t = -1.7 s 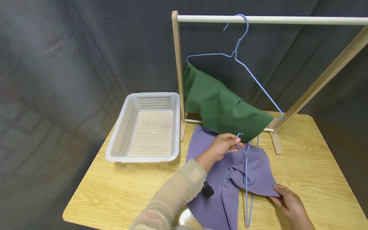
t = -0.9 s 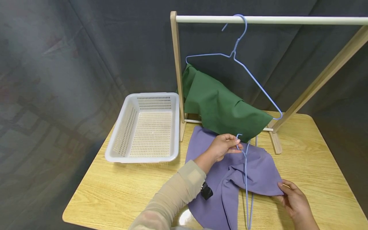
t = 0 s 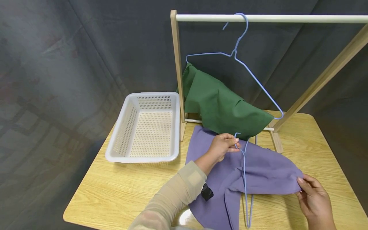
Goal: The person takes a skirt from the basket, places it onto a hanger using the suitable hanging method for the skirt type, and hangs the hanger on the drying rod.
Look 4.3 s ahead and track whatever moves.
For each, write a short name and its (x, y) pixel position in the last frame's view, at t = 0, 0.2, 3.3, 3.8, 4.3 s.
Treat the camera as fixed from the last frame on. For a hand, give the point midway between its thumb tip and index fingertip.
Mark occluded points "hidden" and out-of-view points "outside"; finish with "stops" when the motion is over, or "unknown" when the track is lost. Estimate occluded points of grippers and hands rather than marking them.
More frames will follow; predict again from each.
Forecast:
left hand: (241, 141) (240, 140) (237, 142) (235, 142) (234, 143)

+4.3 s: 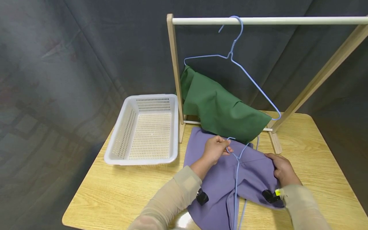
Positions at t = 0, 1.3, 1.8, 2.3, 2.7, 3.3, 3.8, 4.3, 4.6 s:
purple skirt: (231, 177) (240, 173) (243, 171) (247, 172) (247, 174) stops
blue wire hanger: (237, 171) (235, 169) (231, 169) (230, 169) (235, 170) (240, 169) (241, 167) stops
left hand: (232, 144) (223, 142) (219, 143) (219, 143) (223, 142) (230, 142) (230, 139) stops
right hand: (271, 156) (289, 151) (303, 151) (312, 156) (305, 157) (304, 165) (303, 170) (297, 170) (293, 171)

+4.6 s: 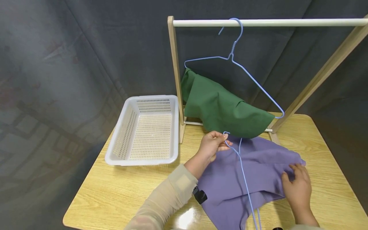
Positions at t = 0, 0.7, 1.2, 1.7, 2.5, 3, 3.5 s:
blue wire hanger: (242, 165) (242, 164) (242, 163) (242, 163) (246, 163) (258, 162) (266, 164)
left hand: (229, 137) (228, 137) (228, 135) (228, 135) (230, 137) (221, 137) (216, 136)
right hand: (293, 171) (258, 178) (253, 186) (252, 197) (257, 196) (270, 197) (280, 200)

